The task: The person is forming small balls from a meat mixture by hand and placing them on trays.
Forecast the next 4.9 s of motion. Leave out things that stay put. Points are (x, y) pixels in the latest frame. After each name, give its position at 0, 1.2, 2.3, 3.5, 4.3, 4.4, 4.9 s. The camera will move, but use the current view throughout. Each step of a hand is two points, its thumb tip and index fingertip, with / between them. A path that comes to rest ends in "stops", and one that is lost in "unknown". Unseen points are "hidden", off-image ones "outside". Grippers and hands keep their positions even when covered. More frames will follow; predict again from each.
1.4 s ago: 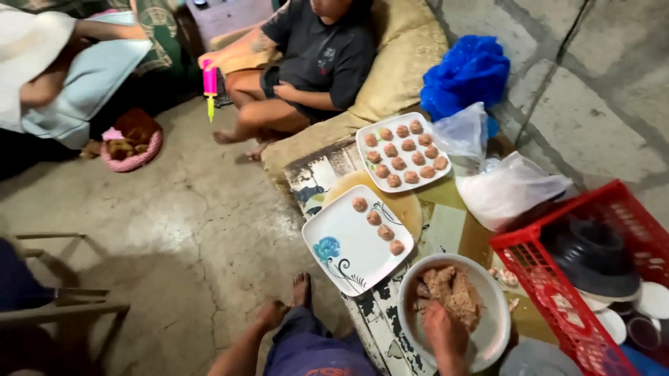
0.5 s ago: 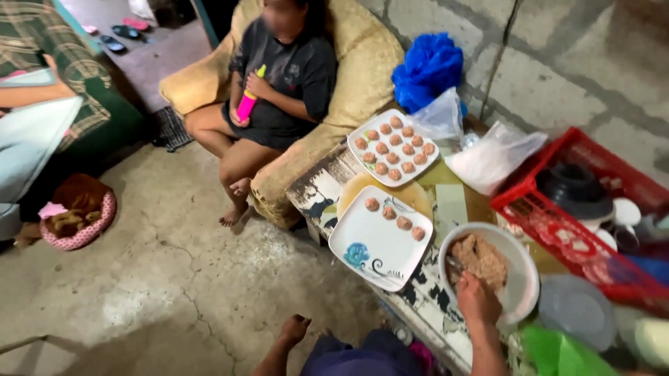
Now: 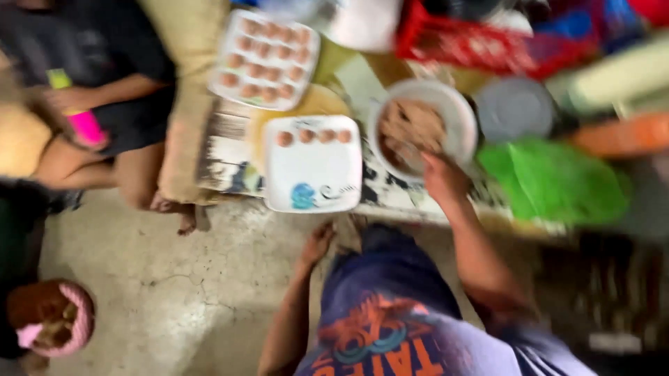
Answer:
metal spoon: (414, 151) (410, 145) (360, 151) (332, 163) (300, 158) (293, 160) (350, 150)
raw meatball: hidden (385, 145) (347, 168) (321, 172) (289, 164) (285, 166) (286, 169)
left hand: (334, 228)/(332, 223) (376, 158)/(370, 147) (304, 135)/(359, 111) (276, 152)/(310, 123) (215, 235)/(210, 214) (216, 237)/(211, 218) (256, 198)/(248, 176)
right hand: (430, 166)/(424, 156) (426, 155)/(416, 147) (386, 158)/(373, 154) (358, 167)/(343, 161) (312, 163)/(304, 159) (306, 164)/(297, 158) (344, 139)/(336, 130)

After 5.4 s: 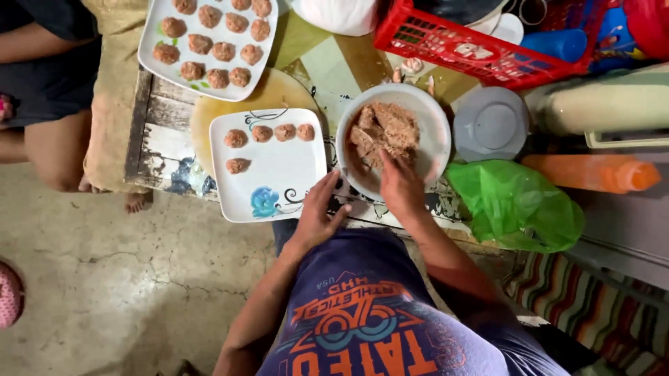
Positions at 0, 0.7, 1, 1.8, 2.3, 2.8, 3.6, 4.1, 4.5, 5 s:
metal spoon: (378, 149) (370, 162) (370, 158) (308, 181) (290, 177) (281, 183) (296, 190) (292, 197) (277, 194) (279, 196)
raw meatball: hidden hidden (350, 148) (289, 170) (269, 175) (257, 179) (271, 180) (270, 178) (258, 189) (259, 183)
left hand: (353, 208)/(338, 172) (358, 205)/(347, 172) (343, 196)/(332, 166) (240, 146)/(291, 114) (209, 161)/(260, 128) (193, 173)/(242, 135) (190, 183)/(234, 131) (226, 204)/(225, 141) (208, 173)/(250, 141) (194, 179)/(221, 134)
right hand: (385, 174)/(380, 150) (375, 175)/(369, 165) (385, 173)/(373, 161) (332, 196)/(321, 185) (322, 193)/(313, 184) (310, 191)/(299, 182) (316, 196)/(302, 186) (313, 205)/(298, 198) (311, 204)/(293, 195) (301, 202)/(287, 198)

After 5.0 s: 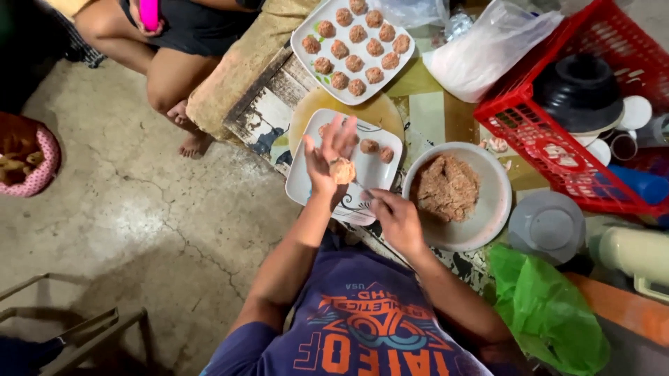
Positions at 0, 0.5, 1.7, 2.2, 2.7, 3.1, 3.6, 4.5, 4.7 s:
metal spoon: (360, 187) (352, 188) (366, 173) (356, 175) (344, 171) (348, 165) (452, 182) (428, 192) (449, 201)
raw meatball: (342, 170) (331, 169) (335, 175) (343, 162) (341, 156) stops
left hand: (303, 139)/(340, 116) (282, 149)/(325, 111) (302, 135)/(346, 122) (266, 162)/(289, 145) (255, 179)/(267, 168) (257, 178)/(266, 168) (351, 186)/(358, 186) (404, 212)/(402, 210) (404, 214)/(402, 212)
right hand: (375, 200)/(364, 192) (369, 209)/(361, 194) (382, 201)/(375, 186) (363, 183)/(358, 183) (350, 186)/(347, 175) (356, 184)/(355, 171) (450, 205)/(453, 191) (430, 217)/(431, 198) (446, 224)/(449, 202)

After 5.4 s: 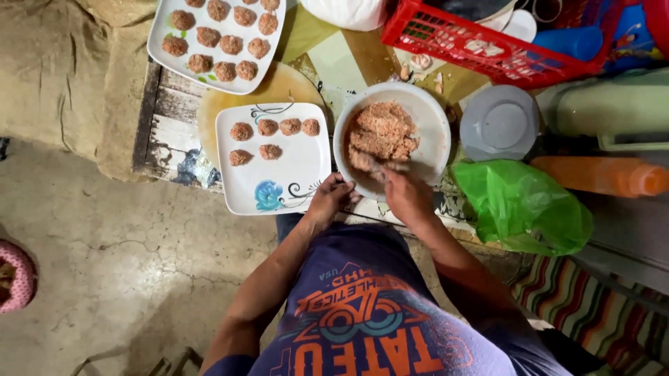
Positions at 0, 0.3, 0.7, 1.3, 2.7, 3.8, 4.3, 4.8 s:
metal spoon: (376, 167) (365, 154) (380, 171) (325, 181) (284, 197) (284, 208) (294, 187) (298, 191)
raw meatball: hidden hidden (359, 166) (306, 177) (255, 203) (245, 185) (269, 168) (254, 205)
left hand: (352, 185)/(348, 183) (352, 185)/(348, 182) (339, 174)/(334, 172) (258, 143)/(317, 118) (199, 176)/(236, 142) (202, 171)/(219, 137) (295, 170)/(250, 129) (219, 182)/(225, 136)
right hand: (387, 185)/(379, 169) (372, 175)/(368, 155) (399, 186)/(384, 174) (345, 199)/(335, 192) (315, 205)/(301, 198) (309, 209)/(298, 205) (308, 198)/(298, 202) (321, 206)/(312, 194)

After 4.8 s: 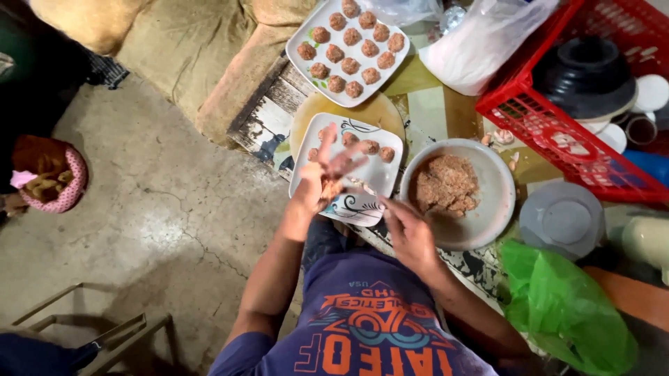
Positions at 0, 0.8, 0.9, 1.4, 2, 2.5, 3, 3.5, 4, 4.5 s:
metal spoon: (370, 191) (397, 187) (443, 181) (445, 190) (376, 181) (382, 168) (368, 184) (369, 186) (364, 189) (374, 161)
raw meatball: (331, 187) (337, 197) (330, 193) (347, 171) (358, 172) (350, 181) (347, 179) (352, 170) (347, 176) (363, 160)
left hand: (319, 154)/(332, 123) (328, 177)/(341, 166) (305, 160)/(340, 150) (309, 138)/(349, 116) (319, 139)/(354, 127) (315, 138)/(368, 126) (323, 142)/(368, 138) (317, 140)/(349, 122) (314, 139)/(350, 126) (261, 160)/(284, 148)
right hand: (386, 212)/(381, 199) (405, 201)/(404, 194) (448, 197)/(449, 191) (454, 209)/(452, 196) (386, 203)/(378, 187) (400, 194)/(392, 182) (388, 203)/(378, 191) (377, 199)/(371, 187) (375, 202)/(368, 189) (383, 172)/(379, 164)

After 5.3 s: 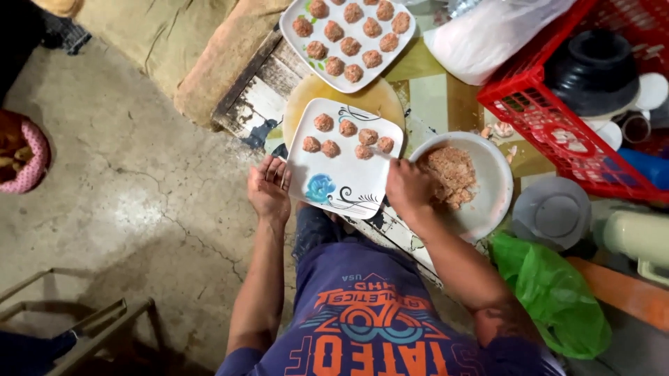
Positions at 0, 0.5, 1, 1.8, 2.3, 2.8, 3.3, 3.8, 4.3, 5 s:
metal spoon: (383, 155) (461, 167) (450, 190) (420, 193) (421, 191) (403, 182) (411, 181) (401, 188) (384, 194) (456, 175)
raw meatball: hidden hidden hidden (413, 180) (408, 177) (384, 175) (367, 182) (366, 174) (365, 172) (345, 165)
left hand: (250, 168)/(269, 156) (324, 168)/(333, 166) (408, 194)/(405, 192) (400, 198)/(395, 169) (395, 135)/(415, 126) (355, 129)/(412, 125) (331, 136)/(394, 128) (324, 133)/(382, 122) (326, 134)/(381, 122) (311, 129)/(358, 112)
right hand: (392, 175)/(393, 167) (464, 186)/(464, 172) (450, 218)/(451, 197) (423, 206)/(416, 195) (442, 212)/(434, 193) (419, 215)/(415, 199) (441, 201)/(426, 187) (436, 210)/(418, 195) (416, 213)/(402, 203) (459, 199)/(459, 179)

